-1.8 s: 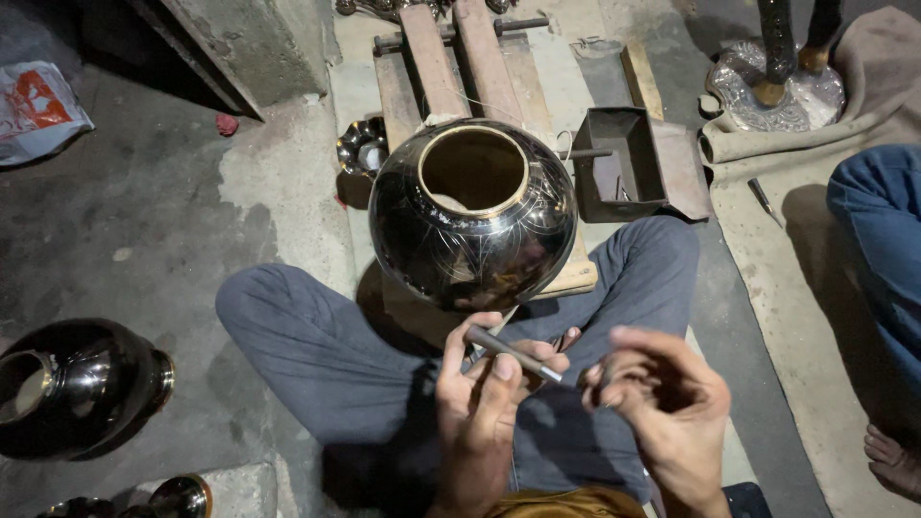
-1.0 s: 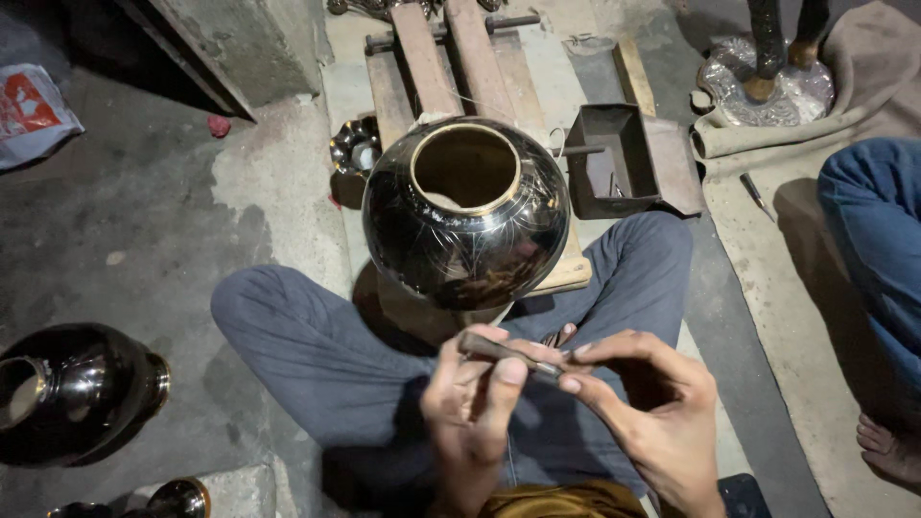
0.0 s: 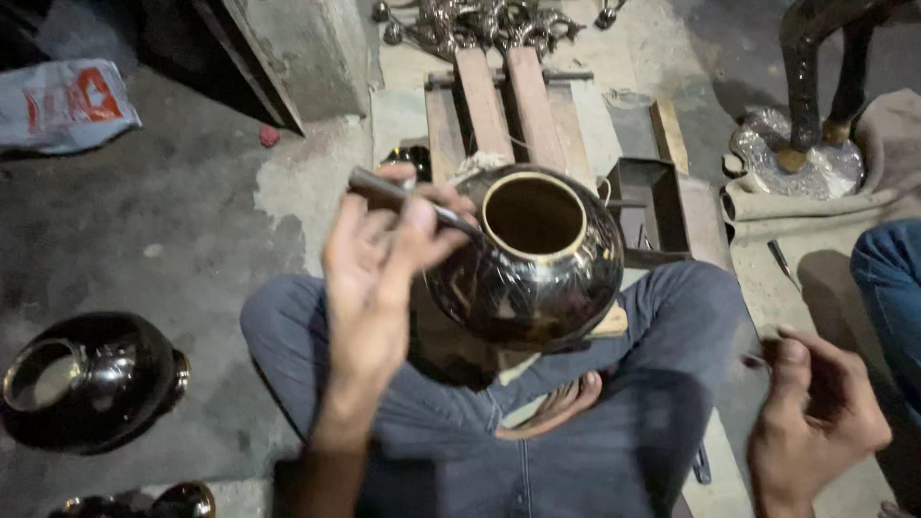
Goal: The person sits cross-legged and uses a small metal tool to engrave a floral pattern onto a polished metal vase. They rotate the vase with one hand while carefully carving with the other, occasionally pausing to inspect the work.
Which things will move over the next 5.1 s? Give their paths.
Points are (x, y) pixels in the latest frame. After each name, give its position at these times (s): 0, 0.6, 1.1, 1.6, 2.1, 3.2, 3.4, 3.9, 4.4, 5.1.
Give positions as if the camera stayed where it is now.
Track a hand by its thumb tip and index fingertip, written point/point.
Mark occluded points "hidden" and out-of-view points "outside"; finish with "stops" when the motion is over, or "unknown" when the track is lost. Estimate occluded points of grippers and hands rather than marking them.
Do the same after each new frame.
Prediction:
small metal engraving chisel: (414, 203) (433, 66) (430, 40) (454, 25) (480, 35) (502, 50) (515, 54) (481, 47) (410, 44) (431, 90)
dark wooden striking stick with red tape: hidden hidden (748, 336) (751, 39) outside outside outside (784, 67) outside outside
left hand: (419, 210)/(414, 169) (437, 58)/(431, 43) (430, 29)/(431, 19) (452, 13)/outside (474, 20)/outside (494, 30)/(499, 18) (524, 59)/(521, 36) (485, 31)/(483, 20) (418, 48)/(418, 27) (436, 97)/(436, 79)
right hand: (784, 343)/(782, 338) (694, 399)/(703, 401) (703, 336)/(718, 337) (639, 157)/(661, 157) (550, 129)/(583, 86) (579, 149)/(672, 70) (571, 145)/(659, 95) (722, 71)/(747, 59) (651, 88)/(709, 56) (497, 13)/outside

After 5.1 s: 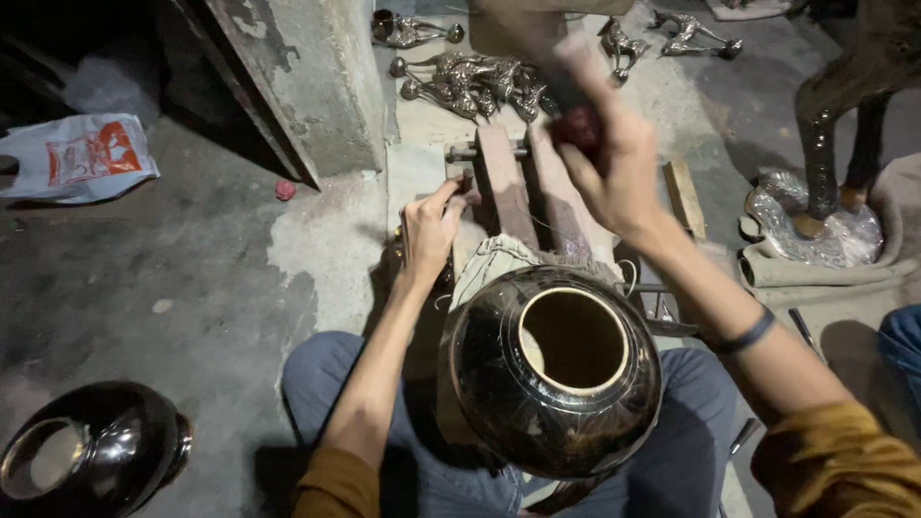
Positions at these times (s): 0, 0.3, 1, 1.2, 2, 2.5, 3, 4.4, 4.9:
black engraved metal vase with brass rim: (555, 373) (555, 373) (555, 373) (555, 373) (555, 373) (555, 373) (555, 373) (567, 372) (556, 323)
small metal engraving chisel: (460, 184) (464, 189) (462, 191) (466, 194) (472, 204) (464, 194) (461, 192) (737, 343) (712, 291)
dark wooden striking stick with red tape: (547, 65) (524, 66) (638, 143) (777, 285) (733, 477) (722, 503) hidden hidden hidden
left hand: (465, 191)/(465, 173) (467, 188)/(464, 172) (474, 192)/(463, 178) (476, 195)/(468, 180) (471, 197)/(471, 179) (474, 187)/(469, 173) (471, 183)/(468, 171) (548, 440)/(559, 378) (500, 282)/(539, 296)
right hand: (539, 138)/(552, 82) (553, 139)/(535, 73) (672, 230)/(681, 143) (744, 334)/(798, 296) (704, 473)/(746, 448) (708, 477)/(728, 458) (697, 502)/(720, 470) (774, 352)/(724, 321) (774, 280)/(705, 267)

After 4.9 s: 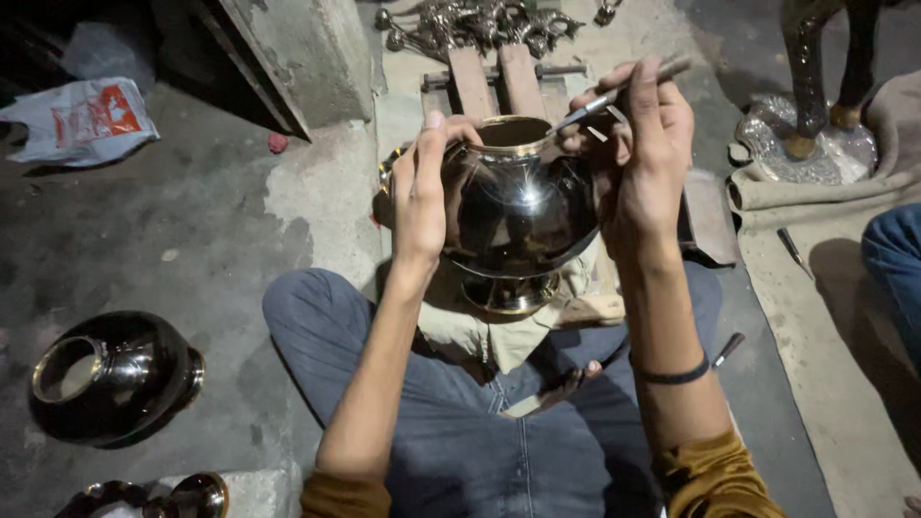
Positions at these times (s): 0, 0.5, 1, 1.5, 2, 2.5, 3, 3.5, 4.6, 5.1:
black engraved metal vase with brass rim: (517, 209) (522, 207) (527, 243) stops
small metal engraving chisel: (616, 96) (649, 86) (629, 132) (681, 264) (650, 343) (641, 227) (626, 228) (660, 269) (701, 250) (618, 221)
left hand: (430, 120)/(476, 147) (439, 140)/(480, 131) (463, 175)/(482, 150) (445, 178)/(470, 152) (441, 181)/(470, 157) (447, 178)/(473, 153) (447, 182)/(472, 151) (446, 188)/(471, 156) (444, 188)/(472, 154) (446, 196)/(474, 162)
right hand: (659, 63)/(612, 80) (691, 48)/(649, 69) (672, 92)/(642, 111) (710, 256)/(672, 276) (622, 351)/(631, 339) (605, 223)/(704, 178) (622, 224)/(635, 199) (646, 263)/(663, 260) (698, 256)/(721, 238) (598, 225)/(624, 202)

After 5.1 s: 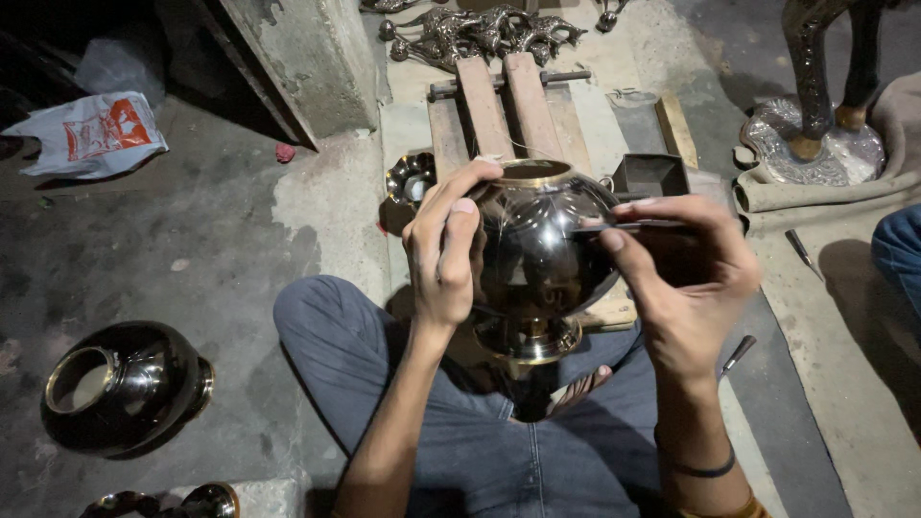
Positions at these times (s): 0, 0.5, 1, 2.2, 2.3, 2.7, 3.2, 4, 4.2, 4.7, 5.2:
black engraved metal vase with brass rim: (537, 248) (538, 259) (540, 250) (554, 262) (556, 258) (554, 256) (550, 255) (547, 254) (546, 253) (552, 251) (554, 242)
small metal engraving chisel: (633, 226) (612, 254) (618, 241) (628, 283) (632, 270) (632, 258) (631, 254) (625, 243) (626, 239) (625, 225) (625, 200)
left hand: (461, 204)/(488, 169) (468, 220)/(497, 188) (476, 199)/(509, 170) (497, 232)/(515, 192) (497, 226)/(514, 188) (497, 220)/(519, 181) (502, 212)/(522, 177) (499, 211)/(519, 175) (499, 209)/(519, 174) (501, 201)/(523, 170) (511, 187)/(532, 161)
right hand: (613, 230)/(639, 207) (601, 262)/(620, 239) (608, 260)/(626, 235) (589, 287)/(607, 265) (579, 277)/(600, 250) (568, 261)/(588, 242) (570, 246)/(586, 231) (570, 247)/(580, 226) (573, 254)/(578, 230) (586, 257)/(587, 235) (589, 242)/(593, 219)

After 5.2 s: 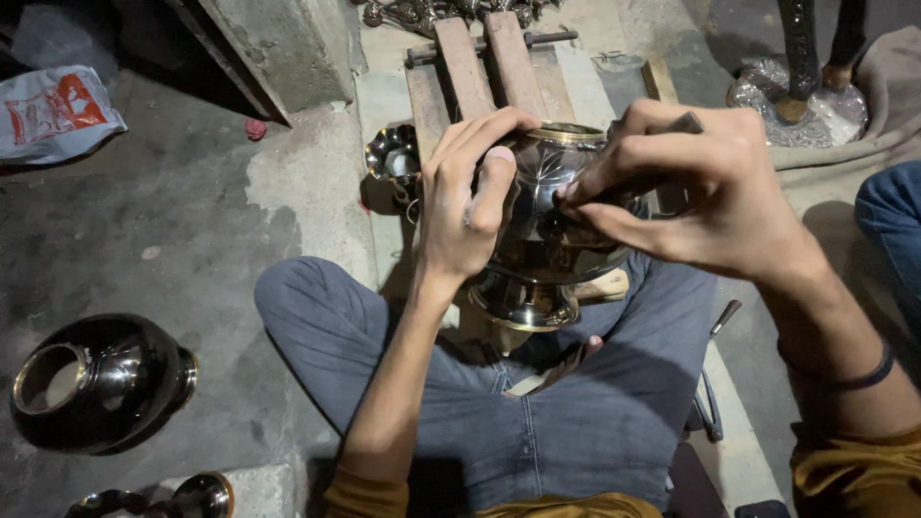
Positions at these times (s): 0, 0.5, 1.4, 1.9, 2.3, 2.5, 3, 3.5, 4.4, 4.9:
small metal engraving chisel: (626, 164) (639, 154) (812, 303) (642, 183) (599, 149) (594, 146) (591, 149) (583, 139) (622, 238) (621, 235)
left hand: (503, 154)/(524, 125) (504, 153)/(527, 124) (505, 144)/(531, 116) (490, 143)/(516, 120) stops
right hand: (588, 211)/(592, 186) (600, 197)/(603, 178) (784, 277)/(792, 280) (599, 207)/(608, 175) (564, 192)/(562, 165) (558, 193)/(558, 162) (565, 189)/(568, 167) (567, 193)/(560, 176) (578, 246)/(604, 226) (571, 233)/(588, 217)

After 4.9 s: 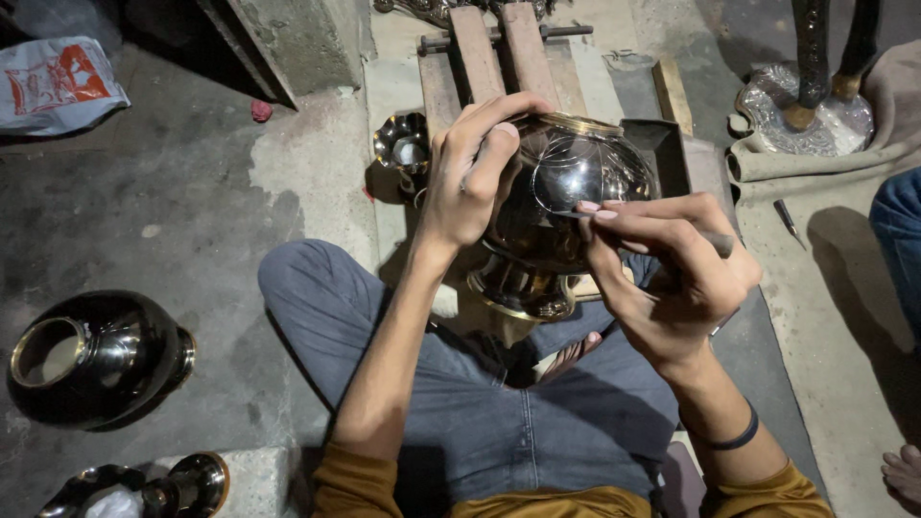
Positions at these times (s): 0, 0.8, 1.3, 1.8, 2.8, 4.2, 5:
small metal engraving chisel: (640, 229) (652, 224) (657, 236) (665, 252) (676, 278) (694, 163) (690, 148)
left hand: (508, 131)/(538, 106) (512, 132)/(541, 107) (513, 135)/(545, 108) (514, 133)/(547, 108) (520, 134)/(550, 106) (476, 185)/(487, 148) (477, 185)/(488, 146)
right hand: (589, 225)/(609, 210) (594, 247)/(610, 222) (594, 251)/(604, 233) (614, 259)/(619, 245) (622, 272)/(635, 265) (659, 166)/(667, 149) (654, 143)/(660, 135)

